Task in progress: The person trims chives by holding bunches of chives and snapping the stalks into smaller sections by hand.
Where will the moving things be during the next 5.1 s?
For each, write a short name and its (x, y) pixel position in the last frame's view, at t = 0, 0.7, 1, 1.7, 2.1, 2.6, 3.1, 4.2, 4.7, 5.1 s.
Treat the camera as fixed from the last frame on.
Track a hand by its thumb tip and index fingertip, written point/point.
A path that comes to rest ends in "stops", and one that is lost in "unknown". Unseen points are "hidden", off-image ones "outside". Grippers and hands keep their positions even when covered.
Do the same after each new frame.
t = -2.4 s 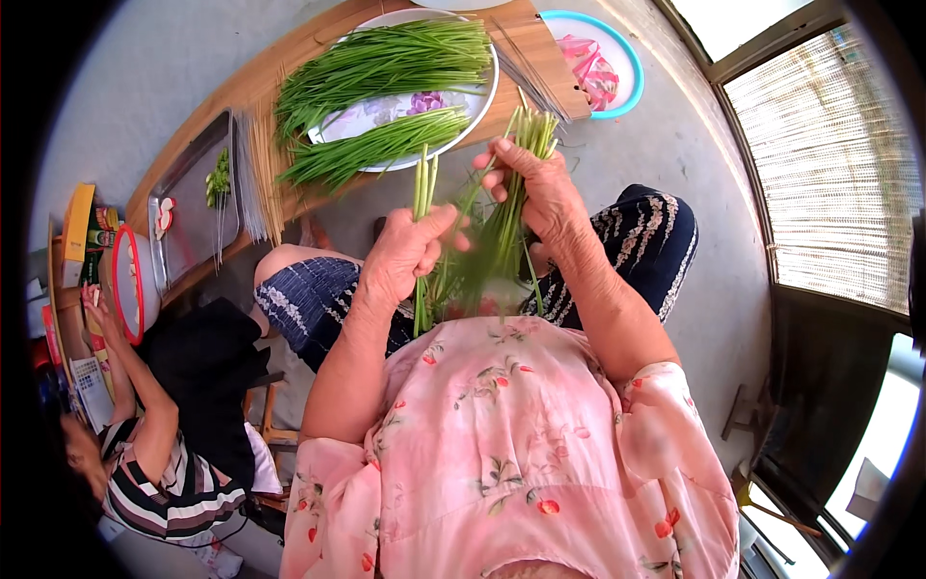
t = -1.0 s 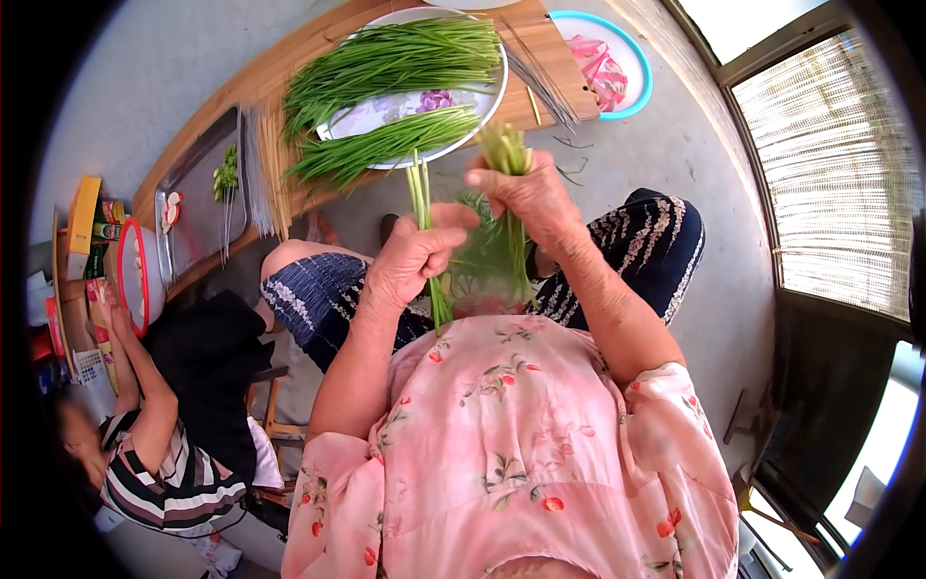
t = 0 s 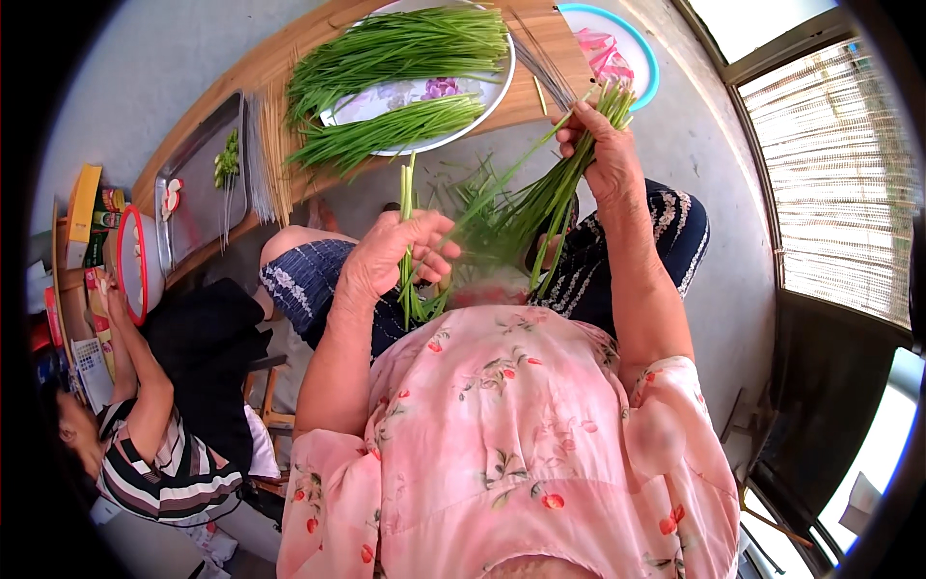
bunch of green chives: (567, 174) (577, 146) (496, 192) (532, 186) (564, 180) (566, 172) (543, 177) (573, 171) (570, 162) (568, 164)
small bunch of chive stalks: (407, 243) (404, 239) (426, 236) (401, 243) (401, 255) (413, 251) (437, 218) (404, 241) (425, 237) (432, 240)
left hand: (435, 212)/(443, 231) (417, 200)/(429, 199) (457, 214)/(468, 198) (426, 206)/(443, 220) (430, 227)/(437, 243) (444, 222)/(454, 227) (473, 187)/(481, 190) (427, 214)/(432, 224) (451, 206)/(460, 210) (465, 224)/(469, 229)
right hand: (581, 102)/(577, 106) (586, 92)/(580, 92) (456, 174)/(459, 169) (524, 125)/(524, 126) (580, 109)/(575, 109) (577, 105)/(571, 105) (534, 120)/(530, 122) (594, 101)/(590, 102) (590, 97)/(589, 100) (591, 96)/(585, 95)

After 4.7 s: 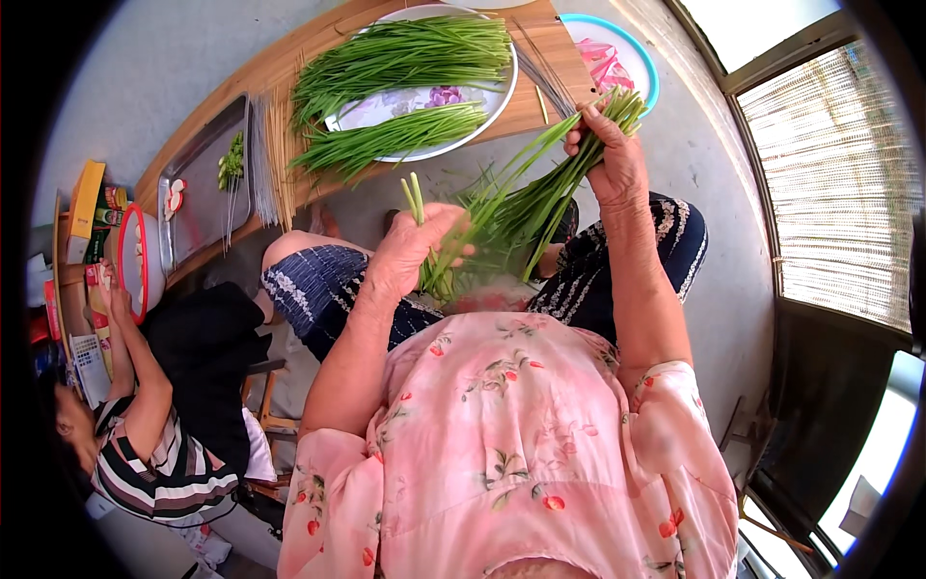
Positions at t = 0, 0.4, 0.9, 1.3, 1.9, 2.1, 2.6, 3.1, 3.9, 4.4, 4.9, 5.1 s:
bunch of green chives: (570, 171) (568, 172) (580, 158) (526, 198) (497, 211) (513, 204) (527, 201) (518, 204) (563, 191) (573, 181) (594, 166) (579, 171)
small bunch of chive stalks: (427, 243) (433, 246) (411, 248) (434, 237) (442, 234) (443, 228) (424, 215) (450, 222) (421, 264) (412, 266) (405, 240) (412, 229)
left hand: (452, 212)/(462, 217) (466, 231)/(470, 236) (427, 215)/(433, 226) (455, 207)/(457, 198) (463, 211)/(472, 201) (444, 192)/(459, 202) (431, 185)/(439, 194) (469, 196)/(477, 203) (438, 237)/(446, 253) (430, 248)/(434, 264) (400, 213)/(410, 208) (421, 202)/(425, 194)
right hand: (589, 107)/(588, 110) (590, 106)/(584, 105) (623, 100)/(616, 99) (508, 166)/(507, 163) (470, 186)/(472, 191) (498, 163)/(495, 168) (521, 154)/(511, 157) (513, 156)/(502, 156) (592, 118)/(582, 122) (613, 110)/(602, 112) (625, 103)/(616, 105) (613, 105)/(601, 109)

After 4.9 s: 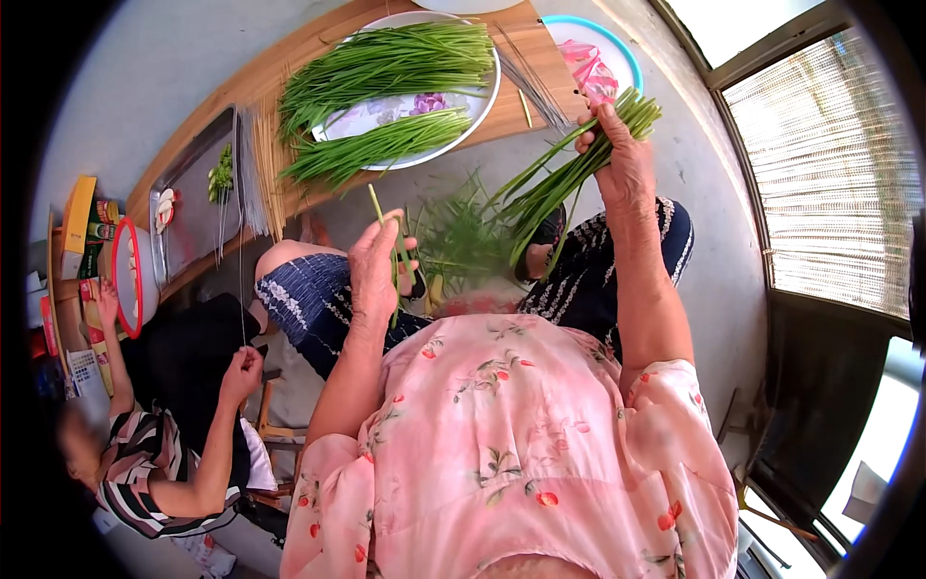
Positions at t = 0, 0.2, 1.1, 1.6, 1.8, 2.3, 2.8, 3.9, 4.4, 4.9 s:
bunch of green chives: (579, 168) (563, 173) (539, 178) (533, 180) (534, 179) (545, 178) (490, 208) (545, 189) (551, 185) (572, 177)
small bunch of chive stalks: (395, 246) (401, 235) (423, 219) (424, 218) (423, 217) (411, 229) (443, 229) hidden hidden hidden
left hand: (389, 220)/(399, 214) (409, 209)/(413, 201) (445, 203)/(441, 201) (450, 197)/(444, 192) (446, 196)/(441, 194) (421, 191)/(420, 199) (461, 209)/(458, 198) (424, 228)/(435, 246) (432, 240)/(433, 250) (403, 239)/(407, 247)
right hand: (607, 104)/(599, 106) (595, 106)/(584, 111) (562, 114)/(552, 122) (552, 117)/(544, 125) (547, 121)/(540, 129) (542, 138)/(543, 145) (454, 187)/(461, 181) (563, 128)/(556, 129) (575, 125)/(569, 127) (602, 120)/(595, 119)

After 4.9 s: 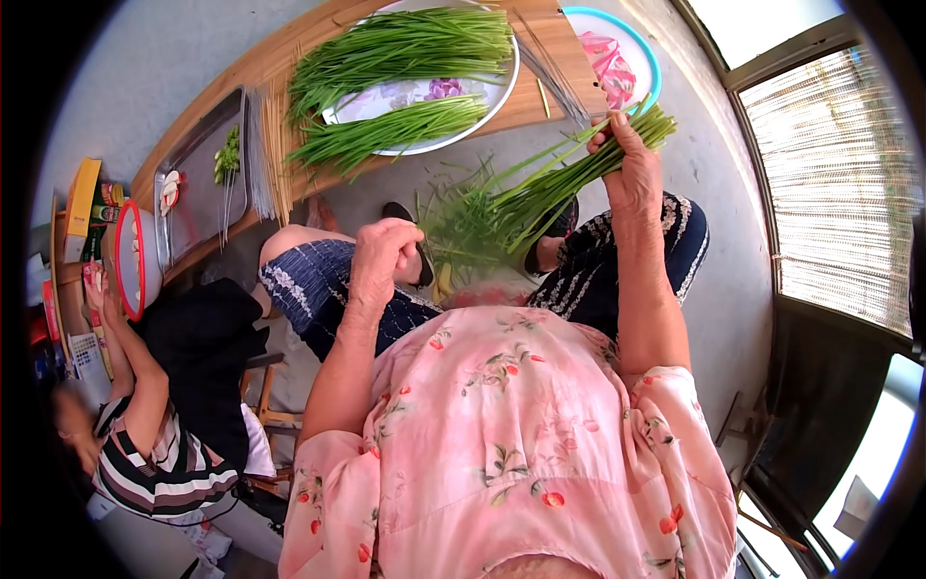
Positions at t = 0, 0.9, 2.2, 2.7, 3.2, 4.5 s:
bunch of green chives: (586, 171) (550, 159) (396, 129) (396, 136) (384, 131) hidden
left hand: (413, 227)/(416, 235) (534, 207)/(503, 124) (415, 141)/(421, 104) (423, 163)/(433, 119) (421, 132)/(422, 101) (55, 258)/(53, 230)
right hand: (618, 115)/(612, 114) (545, 126)/(545, 122) (514, 133)/(515, 126) (483, 42)/(481, 23) (481, 30)/(478, 30) (463, 83)/(461, 36)

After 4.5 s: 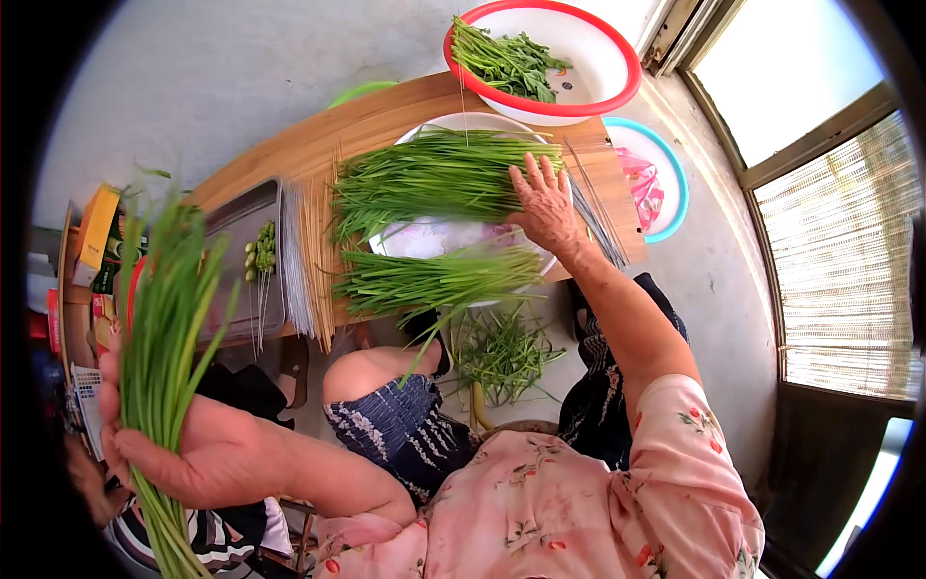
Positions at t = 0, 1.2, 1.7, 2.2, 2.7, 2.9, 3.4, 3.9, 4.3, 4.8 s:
bunch of green chives: (159, 398) (472, 390) (476, 389) (481, 392) stops
left hand: (120, 455)/(101, 412) (489, 374)/(488, 360) (497, 378)/(491, 368) (500, 383)/(499, 373) (493, 384)/(493, 375) (496, 381)/(495, 375) (494, 378)/(493, 375) (500, 385)/(498, 378) stops
right hand: (512, 219)/(514, 169) (505, 359)/(499, 361) (507, 360)/(500, 364) (503, 369)/(502, 376) (502, 371)/(499, 379) (502, 370)/(498, 377) (504, 372)/(497, 376) (506, 374)/(507, 379) (505, 374)/(504, 373) (506, 378)/(507, 381)

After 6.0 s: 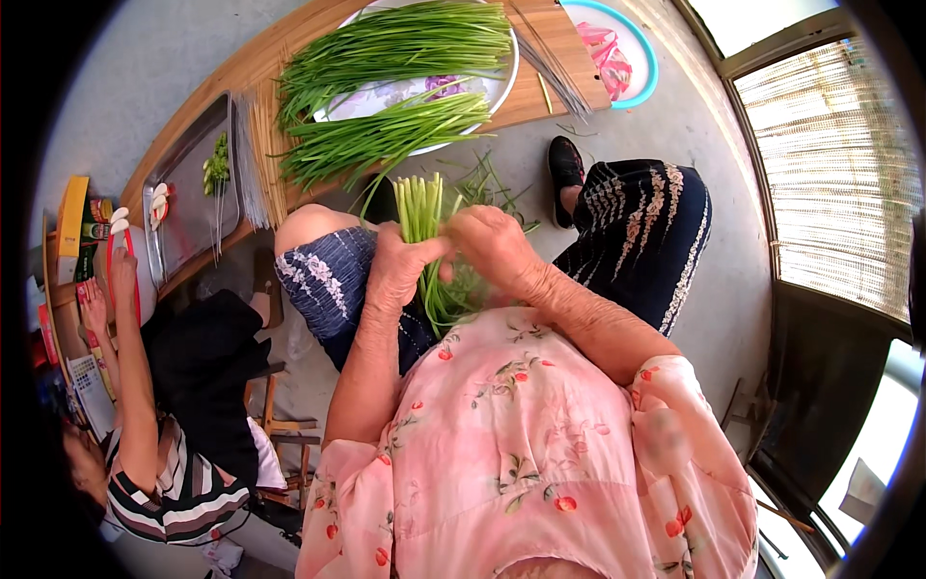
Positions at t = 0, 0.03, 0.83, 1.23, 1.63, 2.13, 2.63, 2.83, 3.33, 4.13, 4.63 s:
bunch of green chives: (425, 249) (426, 249) (426, 249) (424, 250) (431, 253) (440, 254) (441, 257) (434, 253) (427, 234) (387, 218) (340, 217)
left hand: (450, 241)/(450, 235) (451, 242)/(450, 237) (452, 245)/(450, 238) (448, 242)/(447, 235) (454, 247)/(450, 238) (461, 248)/(459, 239) (460, 248)/(454, 236) (456, 241)/(452, 235) (438, 211)/(432, 201) (398, 180)/(393, 173) (319, 160)/(317, 159)
right hand: (461, 244)/(454, 230) (460, 245)/(455, 232) (499, 192)/(504, 186) (510, 194)/(507, 186) (467, 234)/(461, 223) (471, 224)/(474, 223) (491, 201)/(495, 205) (516, 193)/(519, 192) (455, 216)/(453, 211) (420, 203)/(423, 216) (462, 200)/(455, 224)

